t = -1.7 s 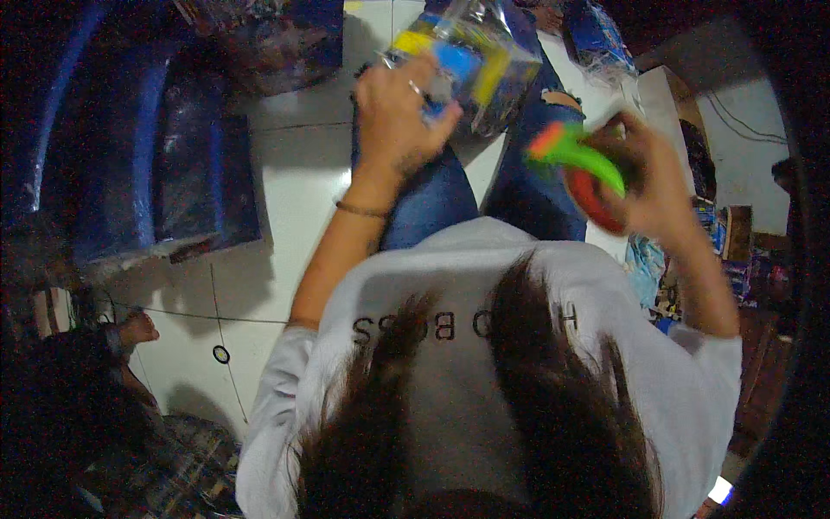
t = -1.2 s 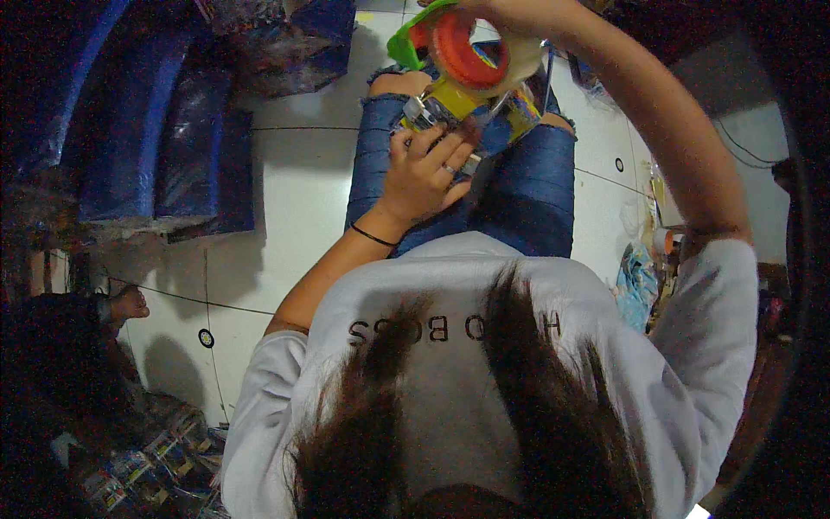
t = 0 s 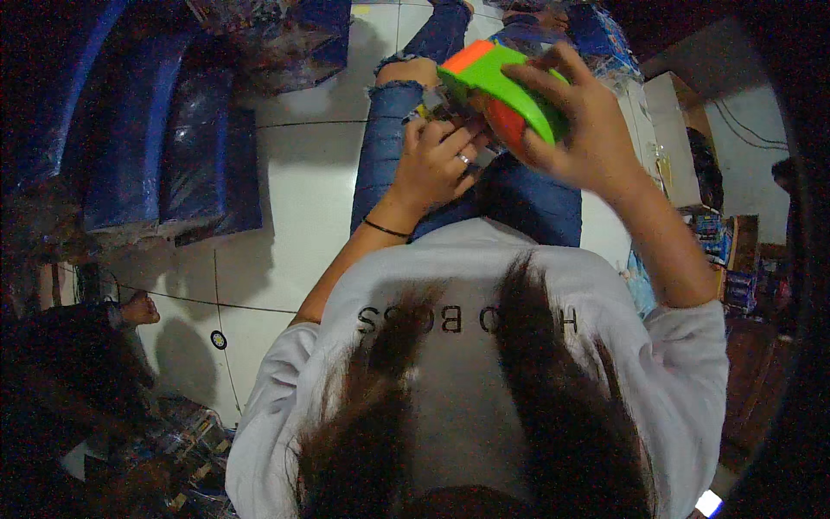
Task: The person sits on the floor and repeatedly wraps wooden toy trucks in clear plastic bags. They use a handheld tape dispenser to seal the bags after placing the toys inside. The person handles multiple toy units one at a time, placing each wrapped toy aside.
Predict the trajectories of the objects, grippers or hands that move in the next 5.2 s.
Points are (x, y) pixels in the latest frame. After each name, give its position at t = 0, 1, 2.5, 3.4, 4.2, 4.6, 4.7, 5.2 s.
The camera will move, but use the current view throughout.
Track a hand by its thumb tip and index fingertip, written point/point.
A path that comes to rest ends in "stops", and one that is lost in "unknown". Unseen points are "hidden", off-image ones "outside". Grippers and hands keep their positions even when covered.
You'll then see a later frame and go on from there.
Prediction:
green and orange tape dispenser: (506, 104) (533, 189) (592, 169) stops
yellow and blue toy truck in plastic bag: (464, 117) (476, 67) (509, 45) hidden hidden hidden hidden hidden
blue and white Doraemon toy truck in plastic bag: (600, 39) (600, 39) (600, 39) (600, 39) (600, 39) (600, 39) (583, 40) (639, 73)
left hand: (469, 168)/(479, 132) (463, 132)/(474, 94) unknown
right hand: (537, 131)/(518, 74) (548, 204)/(547, 169) (593, 51)/(552, 24) unknown

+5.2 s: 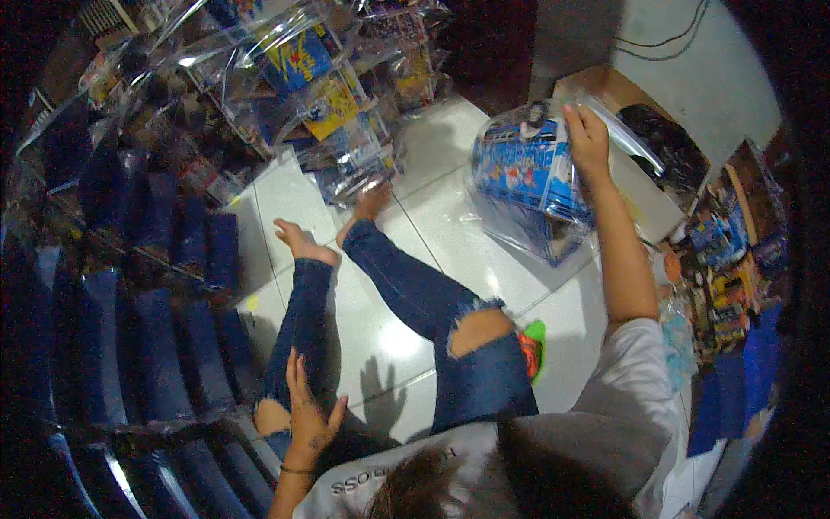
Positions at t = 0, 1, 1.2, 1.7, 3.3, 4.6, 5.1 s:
blue and white Doraemon toy truck in plastic bag: (532, 179) outside outside outside (285, 435) (296, 369) (284, 380)
left hand: (343, 397)/(298, 357) outside/(207, 479) outside/(197, 477) (172, 484)/(190, 474) (167, 445)/(164, 435) (205, 378)/(222, 361) (208, 386)/(223, 367)
right hand: (565, 111)/(567, 123) outside/(621, 409) outside/(658, 456) (539, 514)/(471, 498) unknown

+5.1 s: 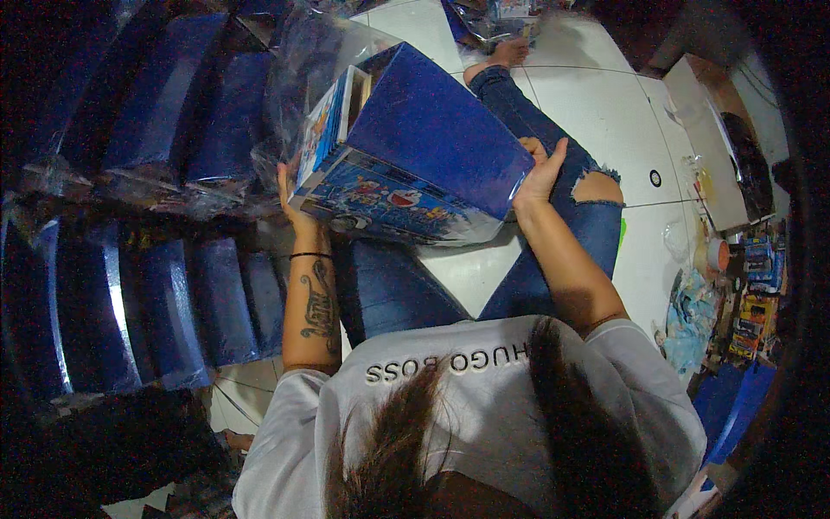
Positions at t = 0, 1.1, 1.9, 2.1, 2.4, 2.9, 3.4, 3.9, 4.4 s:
green and orange tape dispenser: (622, 231) (622, 231) (622, 231) (622, 231) (622, 231) (622, 231) (620, 229) (546, 70) (433, 51)
blue and white Doraemon toy truck in plastic bag: (405, 149) (421, 158) (446, 195) (436, 198) (434, 186) (431, 199) (452, 189) (434, 203) (432, 204)
left hand: (277, 168)/(298, 154) (287, 165)/(315, 165) (352, 221)/(348, 181) (545, 301)/(528, 226) (530, 248)/(468, 150) (532, 264)/(490, 169) (501, 252)/(483, 203) (484, 264)/(484, 218) (483, 261)/(483, 228)
right hand: (567, 140)/(529, 150) (489, 124)/(502, 103) (468, 94)/(394, 52) (426, 69)/(420, 54) (497, 107)/(465, 88) (511, 195)/(479, 162) (613, 239)/(615, 249) (582, 34)/outside (387, 55)/(400, 39)

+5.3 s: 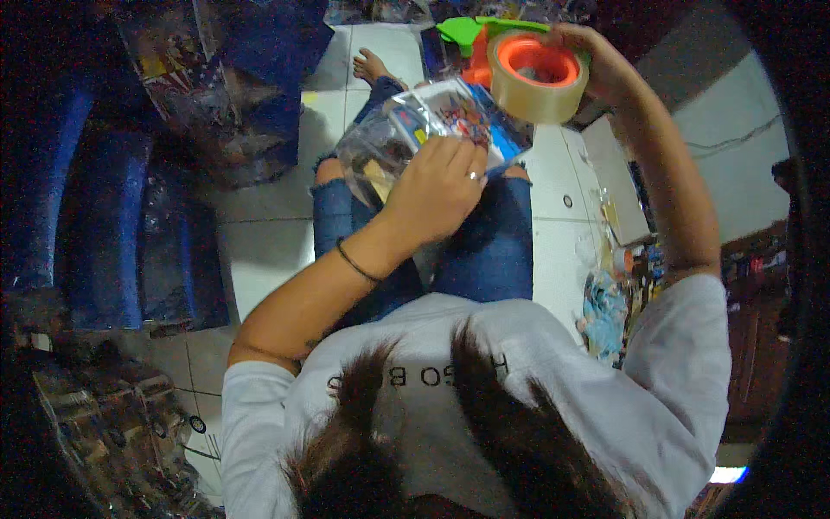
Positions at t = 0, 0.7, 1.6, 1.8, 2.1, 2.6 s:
green and orange tape dispenser: (525, 67) (539, 163) (544, 220) stops
left hand: (474, 182)/(479, 156) (496, 99)/(481, 91) (480, 198)/(474, 141) (479, 196)/(452, 130) (492, 194)/(464, 125) (472, 190)/(464, 157)
right hand: (549, 40)/(531, 46) (569, 147)/(543, 148) (503, 134)/(511, 79) (463, 111)/(447, 94) (481, 147)/(471, 130) (541, 202)/(577, 199)

